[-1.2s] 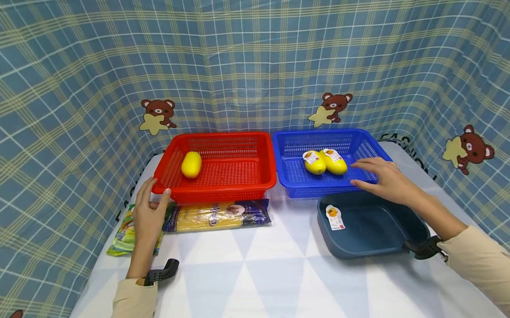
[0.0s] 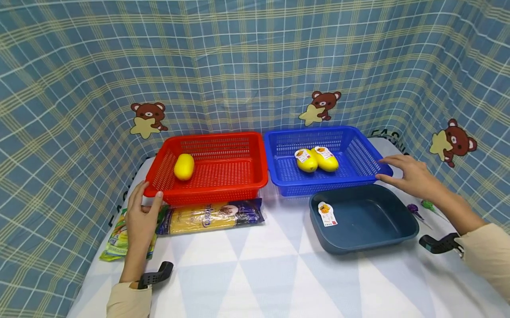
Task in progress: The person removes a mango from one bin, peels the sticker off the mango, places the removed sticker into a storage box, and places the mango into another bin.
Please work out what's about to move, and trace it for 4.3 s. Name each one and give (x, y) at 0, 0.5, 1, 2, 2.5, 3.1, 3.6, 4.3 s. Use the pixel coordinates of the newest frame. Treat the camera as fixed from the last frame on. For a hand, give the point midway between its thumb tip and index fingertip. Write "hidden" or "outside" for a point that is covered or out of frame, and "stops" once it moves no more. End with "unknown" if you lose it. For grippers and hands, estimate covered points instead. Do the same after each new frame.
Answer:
yellow mango: (306, 161) (306, 161) (306, 161) (306, 161) (306, 161) (307, 160) (307, 152) (306, 149)
white fruit sticker: (302, 155) (302, 155) (302, 155) (302, 155) (302, 155) (304, 155) (303, 147) (301, 144)
left hand: (150, 188) (151, 187) (215, 162) (300, 132) (308, 136) (304, 158) (305, 150) (305, 147)

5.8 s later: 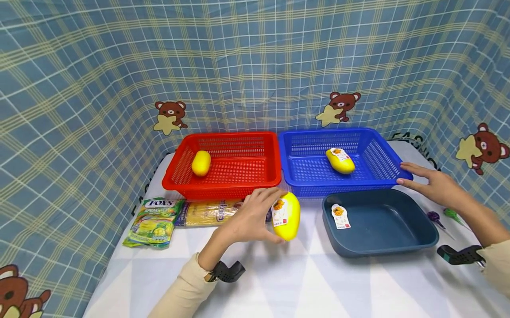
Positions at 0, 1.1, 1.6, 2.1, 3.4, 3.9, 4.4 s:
yellow mango: (286, 216) (280, 239) stops
white fruit sticker: (280, 212) (275, 234) (279, 233) (280, 234) (280, 232) (278, 225) (296, 207)
left hand: (284, 217) (279, 239) stops
right hand: (398, 172) (399, 172) (377, 181) (320, 216) (286, 243) (284, 235) (306, 222)

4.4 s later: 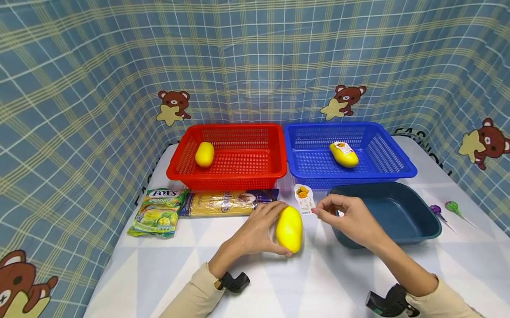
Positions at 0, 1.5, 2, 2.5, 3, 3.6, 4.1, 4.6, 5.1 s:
white fruit sticker: (304, 199) (361, 194) (364, 196) (363, 202) (361, 205) stops
right hand: (314, 214) (368, 205) (370, 207) (369, 212) (368, 215) (370, 220) (368, 212) (356, 211) (343, 214)

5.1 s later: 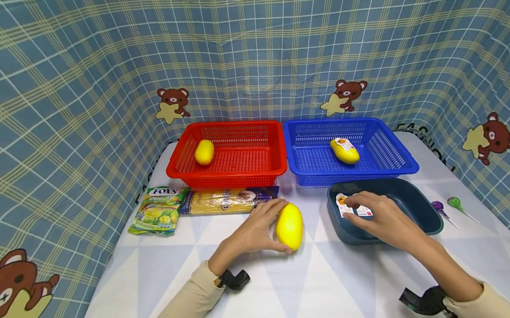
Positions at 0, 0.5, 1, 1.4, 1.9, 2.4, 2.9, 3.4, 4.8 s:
yellow mango: (290, 227) (289, 227) (289, 227) (290, 227) (289, 227) (289, 226) (288, 227) (288, 227) (266, 158)
left hand: (287, 227) (287, 227) (287, 227) (287, 227) (286, 227) (279, 211) (228, 174) (175, 157) (170, 168)
right hand: (342, 212) (324, 216) (305, 221) (296, 225) (290, 227) (289, 227) (288, 227) (287, 228) (267, 158)

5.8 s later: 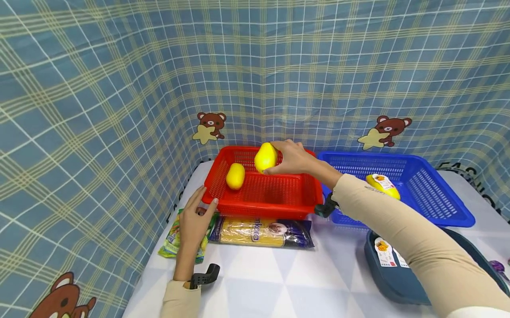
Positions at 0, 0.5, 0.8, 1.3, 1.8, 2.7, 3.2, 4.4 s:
yellow mango: (266, 158) (256, 164) (254, 168) (252, 177) (258, 178) stops
right hand: (263, 160) (253, 165) (250, 168) (250, 176) (260, 161) (347, 163) (393, 173) (465, 206)

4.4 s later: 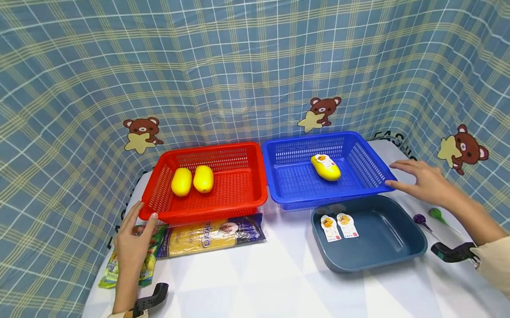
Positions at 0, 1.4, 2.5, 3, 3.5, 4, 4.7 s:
yellow mango with sticker: (326, 167) (326, 167) (326, 167) (326, 167) (330, 170) (330, 167) (308, 157)
left hand: (145, 209) (279, 141) (313, 145) (325, 158) (327, 166) (328, 165) (309, 155)

